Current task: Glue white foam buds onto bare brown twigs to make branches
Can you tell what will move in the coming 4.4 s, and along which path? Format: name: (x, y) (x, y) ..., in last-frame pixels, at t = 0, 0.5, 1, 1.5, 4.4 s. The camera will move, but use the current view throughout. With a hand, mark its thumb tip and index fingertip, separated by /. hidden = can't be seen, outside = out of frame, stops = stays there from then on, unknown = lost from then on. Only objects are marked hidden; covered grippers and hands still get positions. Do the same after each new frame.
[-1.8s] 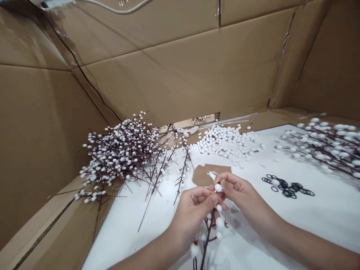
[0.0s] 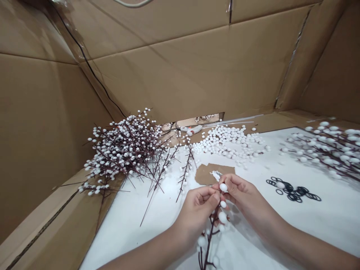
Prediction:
brown branch with white buds: (213, 225) (212, 225) (211, 217) (195, 200) hidden
left hand: (228, 192)/(224, 205) (229, 192)/(226, 207) (221, 186)/(222, 196) (179, 164)/(181, 162) unknown
right hand: (223, 176)/(222, 188) (223, 176)/(222, 189) (226, 169)/(217, 173) (210, 204)/(206, 217) unknown

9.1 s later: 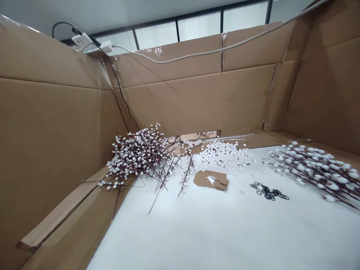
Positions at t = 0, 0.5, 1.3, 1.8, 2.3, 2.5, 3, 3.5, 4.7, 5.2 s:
brown twig with sparse white buds: (187, 172) (187, 172) (188, 168) (196, 156) (221, 155) (210, 170) (190, 171) (194, 171) (199, 173) (199, 173)
small cardboard glue spreader strip: (220, 184) (220, 184) (220, 184) (220, 184) (220, 184) (220, 184) (220, 184) (221, 173) (222, 180) (222, 180)

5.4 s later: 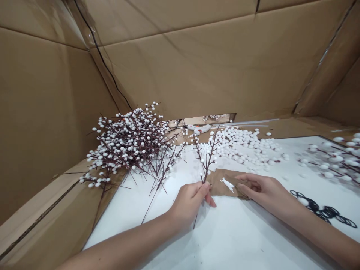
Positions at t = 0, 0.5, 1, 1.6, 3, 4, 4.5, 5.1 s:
brown twig with sparse white buds: (207, 169) (207, 168) (202, 165) (223, 164) (223, 158) (233, 164) (230, 164) (230, 162)
small cardboard glue spreader strip: (244, 186) (242, 187) (240, 172) (240, 176) (247, 176) (260, 171) (256, 172) (257, 169)
left hand: (207, 183)/(208, 204) (208, 182)/(209, 204) (204, 179)/(207, 202) (203, 179)/(202, 191) (208, 178)/(205, 192) (216, 183)/(215, 199) (216, 181)/(215, 197) (214, 180)/(214, 197)
right hand: (237, 184)/(232, 184) (237, 186)/(233, 184) (243, 177)/(239, 173) (246, 178)/(236, 176) (249, 176)/(240, 177) (256, 169)/(248, 168) (254, 173)/(252, 175) (256, 170)/(253, 173)

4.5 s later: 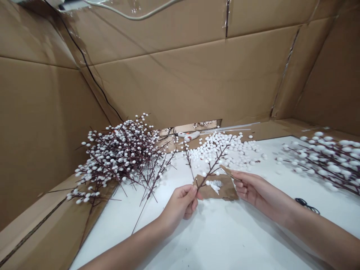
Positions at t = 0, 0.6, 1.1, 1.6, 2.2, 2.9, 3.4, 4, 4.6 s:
brown twig with sparse white buds: (211, 168) (212, 166) (229, 183) (223, 177) (221, 176) (219, 174) (220, 174) (205, 166) (206, 166)
small cardboard glue spreader strip: (229, 173) (230, 170) (241, 159) (239, 158) (240, 157) (249, 153) (254, 148) (248, 154) (230, 186)
left hand: (199, 185)/(200, 200) (197, 184)/(199, 200) (204, 194)/(206, 210) (200, 192)/(203, 205) (199, 191)/(203, 204) (197, 190)/(200, 204) (198, 191)/(201, 204) (192, 184)/(195, 197) (193, 185)/(195, 196)
right hand: (231, 174)/(230, 176) (232, 171)/(231, 174) (243, 164)/(244, 161) (243, 160)/(248, 167) (244, 159)/(250, 166) (251, 154)/(249, 156) (257, 149)/(253, 148) (250, 156)/(246, 156) (224, 185)/(224, 182)

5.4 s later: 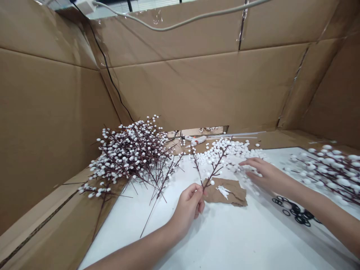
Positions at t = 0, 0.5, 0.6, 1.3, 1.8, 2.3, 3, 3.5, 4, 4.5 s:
brown twig with sparse white buds: (215, 169) (215, 168) (216, 169) (217, 168) (218, 168) (218, 168) (221, 170) (232, 172) (249, 185) (254, 188)
small handful of white foam buds: hidden hidden (233, 169) (244, 152) (251, 156) (252, 165) (250, 164) (248, 162) hidden hidden
right hand: (245, 171)/(238, 166) (236, 167)/(228, 168) (237, 168)/(229, 169) (243, 154)/(242, 151) (245, 151)/(251, 156) (251, 163)/(251, 157) (239, 170)/(242, 172) (238, 166)/(239, 167) (224, 183)/(217, 179) unknown

